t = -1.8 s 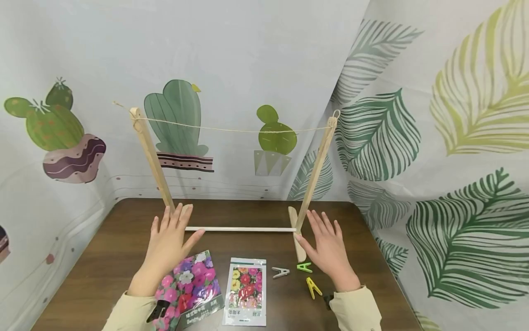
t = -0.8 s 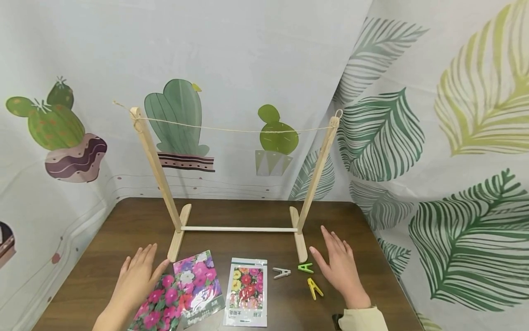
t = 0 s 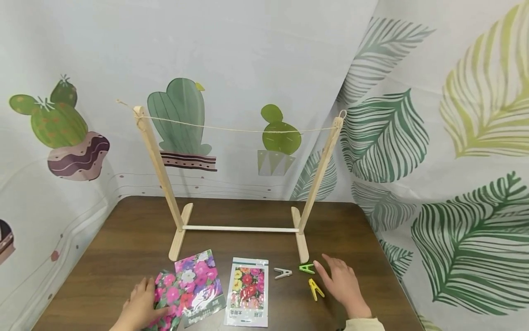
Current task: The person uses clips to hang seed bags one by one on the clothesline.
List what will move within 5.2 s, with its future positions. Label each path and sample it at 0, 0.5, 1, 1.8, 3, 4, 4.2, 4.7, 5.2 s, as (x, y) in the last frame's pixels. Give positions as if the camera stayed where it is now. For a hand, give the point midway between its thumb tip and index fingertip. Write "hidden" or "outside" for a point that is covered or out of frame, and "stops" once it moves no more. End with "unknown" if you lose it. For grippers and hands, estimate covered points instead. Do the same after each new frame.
pink flower seed packet: (164, 303) (164, 303) (165, 298) (164, 297) (163, 280) (169, 266) (171, 262) (175, 253) (182, 241)
yellow clothespin: (316, 289) (316, 289) (315, 288) (315, 285) (315, 281) (308, 264) (305, 257) (293, 244) (282, 226)
left hand: (162, 295) (155, 304) (156, 306) (159, 293) (149, 274) (153, 260) (155, 257) (159, 250) (164, 237)
right hand: (321, 260) (320, 276) (318, 292) (321, 293) (319, 284) (310, 265) (307, 258) (295, 245) (282, 227)

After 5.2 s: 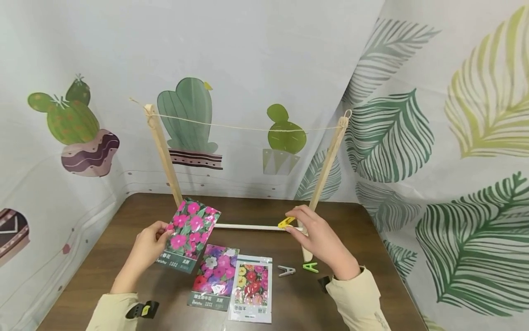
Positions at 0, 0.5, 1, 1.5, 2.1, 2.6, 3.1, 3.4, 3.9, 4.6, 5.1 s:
pink flower seed packet: (189, 235) (194, 218) (194, 195) (194, 173) (191, 157) (188, 156) stops
yellow clothespin: (287, 222) (271, 192) (262, 166) (256, 146) (233, 124) (209, 112) (198, 112) (196, 116) (191, 120) (186, 120) (185, 120)
left hand: (171, 232) (177, 217) (176, 198) (175, 175) (173, 160) (171, 158) stops
right hand: (287, 224) (274, 194) (267, 167) (261, 147) (240, 123) (215, 110) (198, 107) (196, 110) (190, 113) (182, 114) (177, 112)

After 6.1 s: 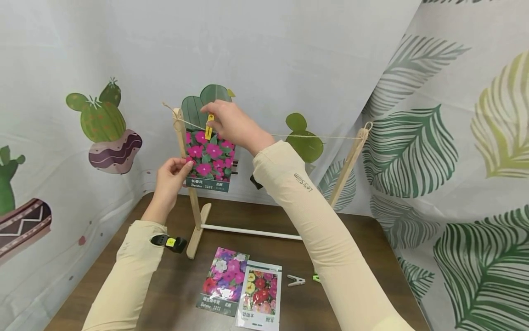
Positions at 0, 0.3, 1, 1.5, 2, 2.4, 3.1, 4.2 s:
left hand: (190, 163) (190, 164) (187, 166) (183, 177) (179, 192) (185, 206) (206, 221) (213, 256)
right hand: (204, 118) (204, 119) (211, 121) (235, 137) (261, 163) (279, 176) (299, 197) (313, 222)

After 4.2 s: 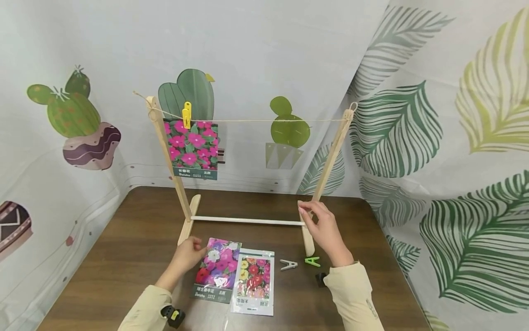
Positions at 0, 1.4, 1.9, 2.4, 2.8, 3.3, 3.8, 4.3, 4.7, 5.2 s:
purple, pink and white flower seed packet: (217, 270) (217, 270) (217, 270) (217, 270) (217, 270) (218, 270) (215, 266) (211, 262) (212, 254) (213, 248)
gray clothespin: (288, 264) (288, 264) (288, 264) (288, 264) (288, 264) (287, 263) (287, 257) (287, 247) (282, 239) (279, 231)
left hand: (203, 248) (207, 264) (209, 262) (210, 260) (210, 260) (209, 260) (206, 257) (205, 249) (206, 242) (206, 236)
right hand: (301, 209) (308, 240) (300, 248) (288, 259) (284, 264) (283, 267) (282, 261) (281, 248) (279, 239) (277, 230)

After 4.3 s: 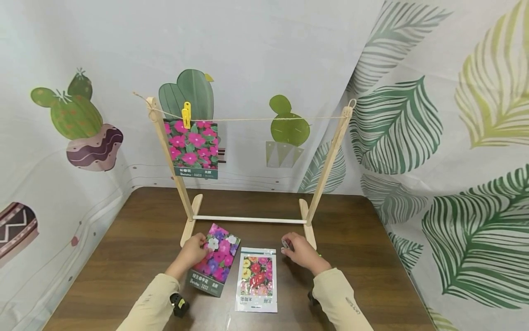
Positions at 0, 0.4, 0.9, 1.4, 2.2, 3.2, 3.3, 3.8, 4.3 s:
purple, pink and white flower seed packet: (213, 260) (214, 253) (215, 246) (218, 236) (227, 212) (233, 181) (235, 178) (237, 166) (240, 158)
gray clothespin: (288, 245) (283, 237) (280, 228) (275, 218) (271, 194) (270, 163) (269, 160) (265, 143) (259, 126)
left hand: (207, 248) (208, 241) (207, 235) (210, 224) (215, 202) (219, 173) (219, 172) (221, 159) (223, 151)
right hand: (283, 247) (281, 237) (278, 228) (275, 219) (271, 196) (270, 166) (269, 163) (267, 146) (262, 129)

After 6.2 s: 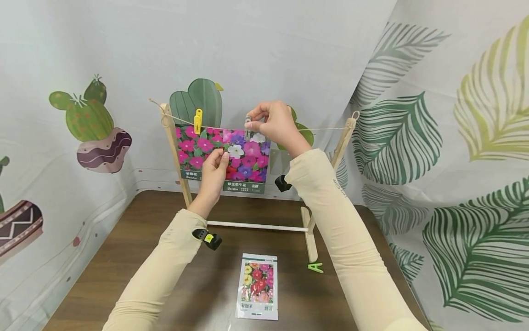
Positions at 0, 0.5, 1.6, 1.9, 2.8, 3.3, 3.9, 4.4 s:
left hand: (229, 154) (228, 156) (228, 155) (227, 159) (223, 178) (221, 184) (217, 199) (224, 217)
right hand: (247, 121) (248, 118) (246, 119) (246, 120) (256, 128) (286, 148) (323, 173) (345, 199)

